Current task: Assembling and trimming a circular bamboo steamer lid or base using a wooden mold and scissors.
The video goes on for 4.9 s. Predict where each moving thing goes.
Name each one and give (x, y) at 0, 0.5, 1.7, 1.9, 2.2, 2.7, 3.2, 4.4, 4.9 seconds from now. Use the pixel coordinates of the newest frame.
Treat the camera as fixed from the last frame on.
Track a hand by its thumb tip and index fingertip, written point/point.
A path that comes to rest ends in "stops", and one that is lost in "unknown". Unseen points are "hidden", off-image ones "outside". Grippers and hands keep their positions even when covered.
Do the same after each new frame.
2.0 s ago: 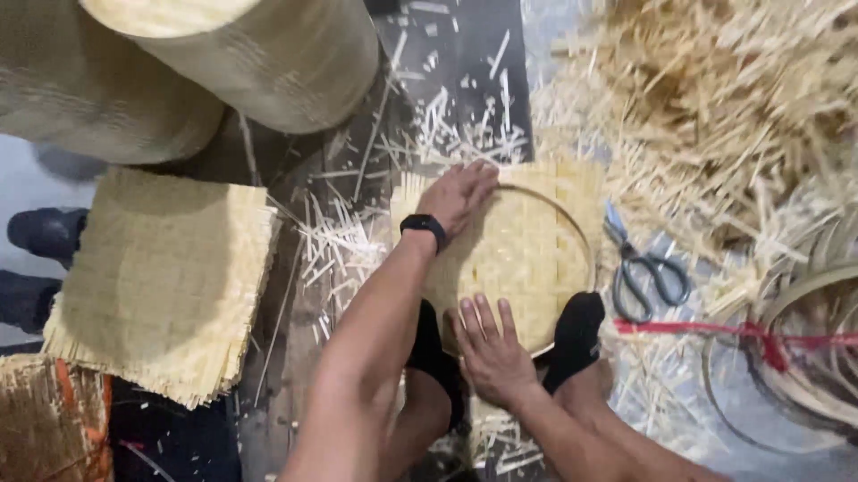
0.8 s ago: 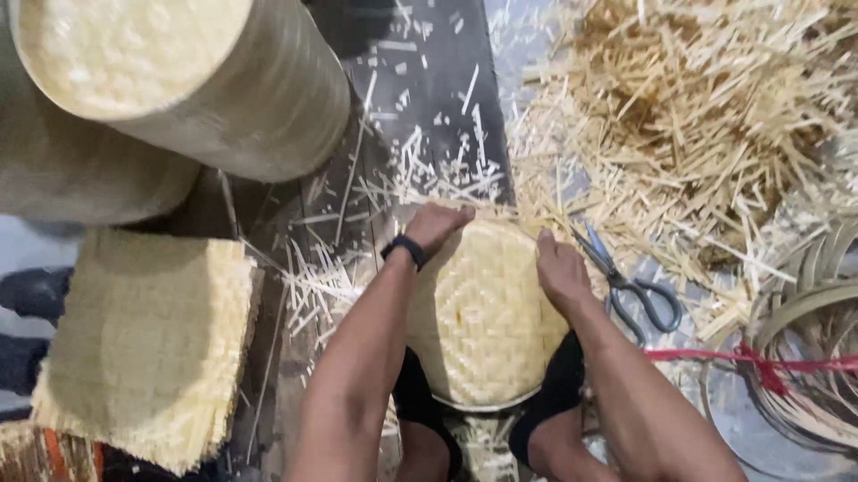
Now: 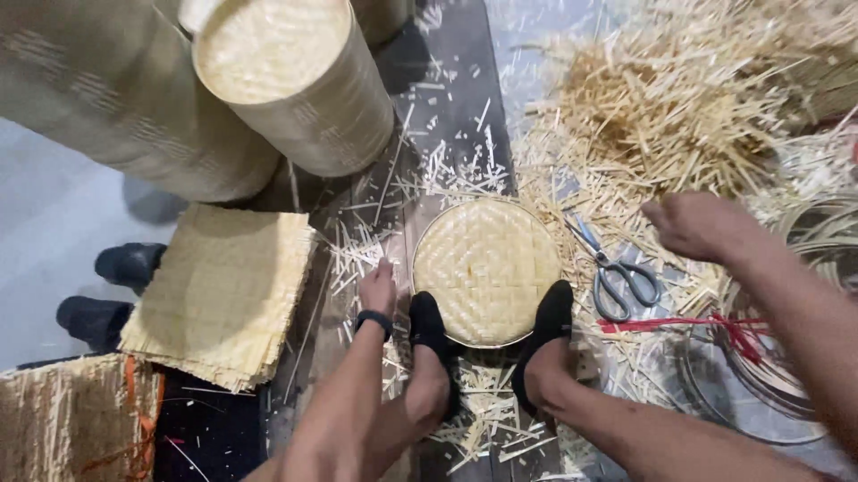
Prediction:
woven bamboo mat: (485, 272) (488, 304) (495, 337) (491, 353) (479, 364) (491, 353) (488, 353) stops
thin bamboo hoop: (485, 273) (488, 305) (496, 339) (491, 354) (479, 365) (491, 354) (488, 354) stops
round wooden mold: hidden hidden (495, 340) (490, 356) (479, 365) (492, 354) stops
grey-handled scissors: (610, 268) (610, 268) (610, 268) (610, 268) (595, 304) (607, 349) (584, 320) (587, 315) (592, 315)
left hand: (384, 256)/(392, 271) (393, 283)/(411, 294) (438, 318)/(415, 323) (436, 322)/(416, 308) (450, 298)/(439, 279) (451, 284)/(437, 257) (546, 368)/(456, 324) (537, 363)/(487, 305) (532, 393)/(503, 319)
right hand: (644, 210)/(669, 224) (572, 286)/(570, 300) (551, 311)/(563, 328) (575, 304)/(579, 302) (602, 348)/(628, 320) (607, 369)/(631, 358) (594, 341)/(614, 327) (594, 334)/(611, 321) (605, 340)/(617, 324)

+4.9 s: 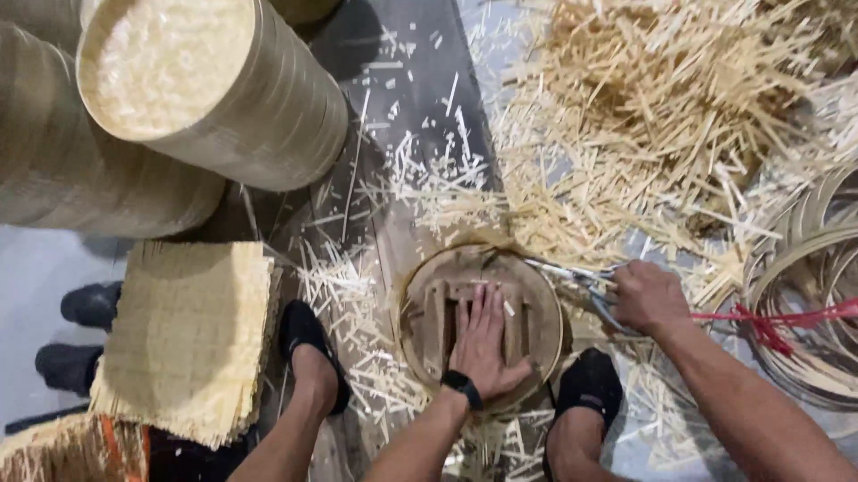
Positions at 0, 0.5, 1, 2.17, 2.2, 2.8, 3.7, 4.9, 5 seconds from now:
woven bamboo mat: (480, 323) (483, 328) (475, 328) (475, 328) (472, 328) (469, 330) stops
thin bamboo hoop: (480, 324) (483, 328) (475, 328) (475, 328) (472, 328) (469, 330) stops
round wooden mold: (480, 324) (483, 328) (475, 328) (475, 326) (472, 327) (469, 330) stops
grey-handled scissors: (587, 278) (585, 279) (578, 281) (554, 269) (561, 273) (568, 279) (547, 274) (533, 272) (533, 272)
left hand: (529, 363)/(494, 290) (518, 382)/(508, 303) (527, 313)/(462, 300) (519, 370)/(487, 308) (515, 374)/(487, 309) (475, 395)/(492, 327) (509, 353)/(475, 289) (496, 382)/(501, 317) (492, 382)/(503, 316)
right hand: (607, 301)/(620, 283) (596, 298)/(622, 283) (584, 297)/(609, 278) (571, 288)/(588, 277) (577, 293)/(592, 283) (577, 291)/(600, 277) (569, 285)/(582, 280) (537, 283)/(565, 260) (554, 284)/(574, 279)

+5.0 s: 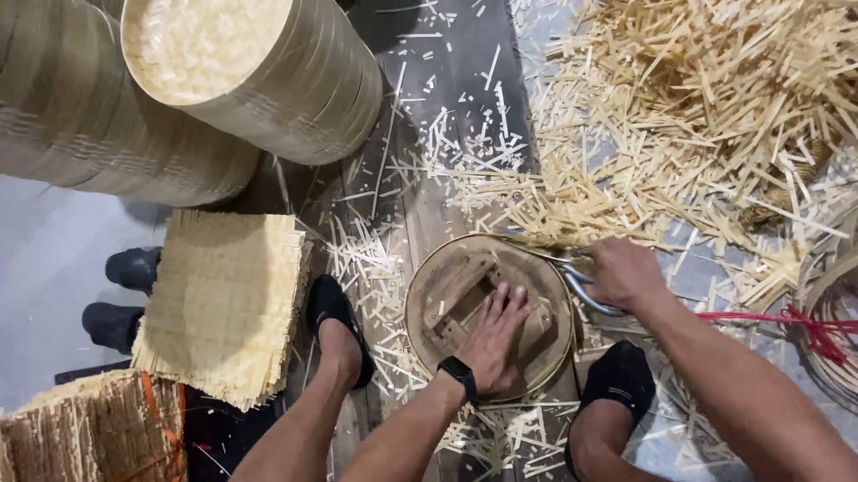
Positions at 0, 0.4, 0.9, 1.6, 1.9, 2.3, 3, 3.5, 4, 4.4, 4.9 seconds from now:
woven bamboo mat: (489, 317) (485, 312) (485, 319) (484, 319) (485, 326) (490, 333) (490, 323) (485, 327) (495, 285) (486, 281) (473, 237)
thin bamboo hoop: (489, 317) (485, 312) (485, 319) (484, 319) (485, 326) (490, 333) (490, 323) (485, 327) (495, 285) (486, 281) (479, 236)
round wooden mold: (489, 317) (485, 312) (485, 319) (484, 319) (485, 327) (490, 336) (488, 324) (484, 329) (495, 288) (487, 283) (510, 244)
grey-handled scissors: (563, 261) (559, 258) (557, 260) (673, 323) (686, 228) (658, 259) stops
left hand: (513, 370)/(528, 304) (546, 325)/(490, 285) (545, 357)/(499, 299) (539, 370)/(499, 308) (497, 294)/(490, 287) (518, 253)/(511, 251) (428, 269)/(416, 278) (410, 296)/(400, 303) (427, 317)/(431, 325) (463, 354)/(456, 353) (460, 321)/(435, 285)
right hand: (584, 275)/(605, 270) (571, 278)/(593, 245) (568, 276)/(590, 253) (666, 321)/(680, 317) (666, 230)/(696, 258) (563, 323)/(567, 320) (563, 340)/(570, 337) (556, 343)/(565, 339) (578, 303)/(581, 294) (561, 318)/(567, 323) (505, 265)/(498, 258)

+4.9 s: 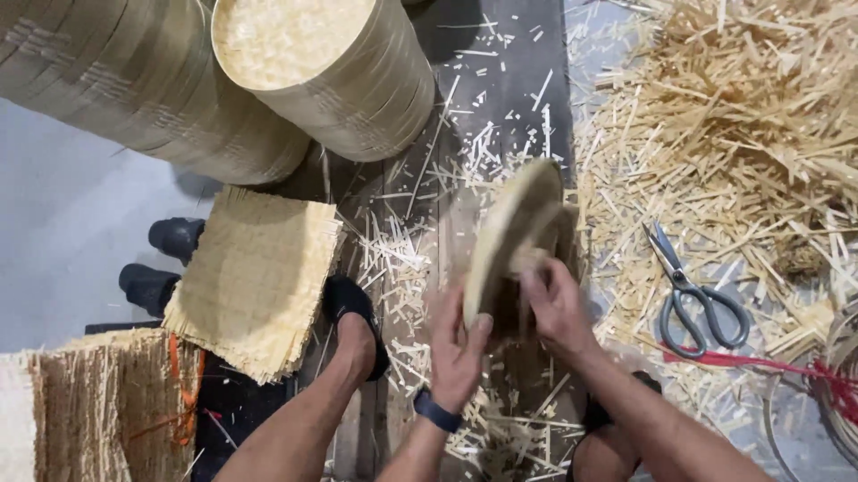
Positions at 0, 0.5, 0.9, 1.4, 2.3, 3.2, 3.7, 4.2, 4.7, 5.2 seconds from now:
woven bamboo mat: (504, 244) (453, 242) (484, 290) (531, 243) (277, 2) (271, 11) stops
thin bamboo hoop: (509, 244) (453, 242) (484, 290) (531, 243) (277, 2) (271, 11) stops
round wooden mold: (539, 254) (602, 341) (525, 316) (504, 288) (504, 288) (504, 288) (504, 288) (504, 288) hidden hidden
woven bamboo mat: (255, 281) (255, 281) (255, 281) (255, 281) (255, 281) (251, 277) (249, 268) (259, 250) (510, 291) (502, 286)
left hand: (484, 322)/(461, 287) (363, 242)/(382, 272) (417, 228)/(416, 241) (549, 356)/(552, 315) (293, 92)/(309, 65) (305, 295)/(288, 283) (311, 302)/(291, 295) (294, 288)/(291, 287) (435, 302)/(442, 317) (430, 289)/(421, 292)
right hand: (530, 275)/(522, 269) (682, 353)/(644, 334) (604, 350)/(578, 356) (594, 362)/(597, 370) (594, 367)/(601, 373) (594, 360)/(604, 369) (593, 357)/(601, 365) (595, 344)/(600, 348) (586, 303)/(592, 308) (502, 329)/(507, 282)

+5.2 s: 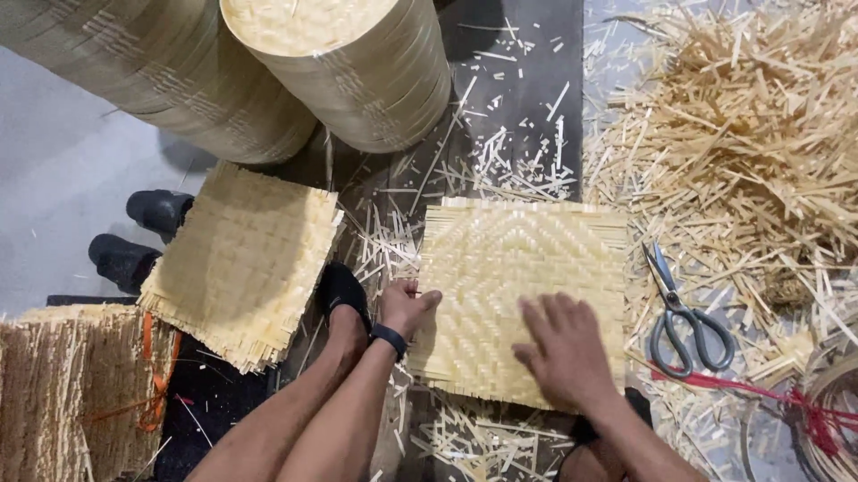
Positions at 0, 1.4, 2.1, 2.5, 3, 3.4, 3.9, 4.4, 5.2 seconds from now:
woven bamboo mat: (520, 300) (506, 286) (527, 289) stops
thin bamboo hoop: hidden hidden hidden hidden (663, 285) (565, 252) (532, 274) stops
left hand: (436, 295)/(425, 296) (480, 348)/(518, 300) (512, 378)/(541, 298) (515, 351)/(546, 295) (493, 219)/(522, 228) (435, 232)/(445, 246) (438, 262)/(432, 255) (440, 276)/(432, 263) (448, 275)/(443, 266)
right hand: (516, 344)/(525, 296) (567, 342)/(570, 308) unknown

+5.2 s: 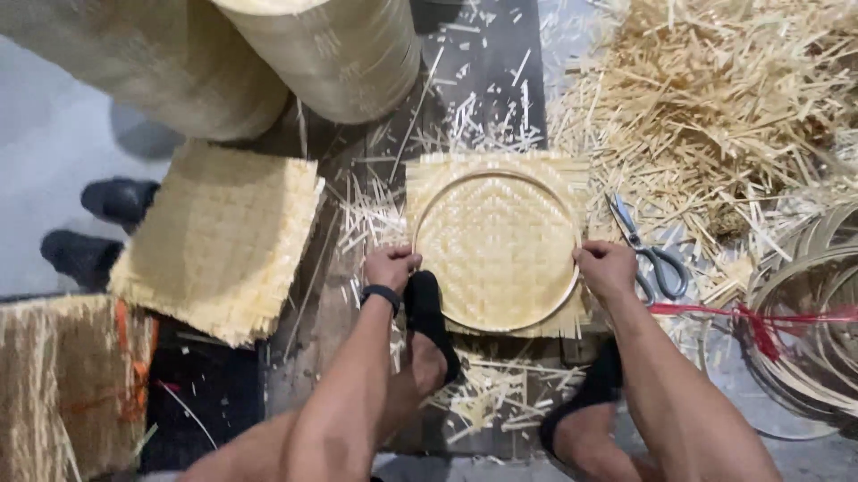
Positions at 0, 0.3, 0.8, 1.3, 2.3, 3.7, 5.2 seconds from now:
grey-handled scissors: (643, 254) (643, 254) (643, 254) (643, 254) (643, 254) (643, 254) (612, 269)
woven bamboo mat: (496, 244) (496, 244) (513, 234) (496, 243) (495, 276) (469, 261) (478, 289)
thin bamboo hoop: (496, 250) (496, 254) (512, 254) (494, 264) (493, 285) (469, 263) (478, 285)
left hand: (418, 257)/(412, 248) (415, 262)/(409, 254) (494, 194)/(495, 183) (487, 189)/(487, 188) (485, 198)/(468, 212) (376, 230)/(377, 243) (513, 236)/(450, 233)
right hand: (576, 252)/(581, 247) (578, 257)/(583, 251) (464, 341)/(473, 285) (498, 206)/(500, 176) (540, 206)/(535, 232) (653, 229)/(658, 228) (605, 306)/(632, 288)

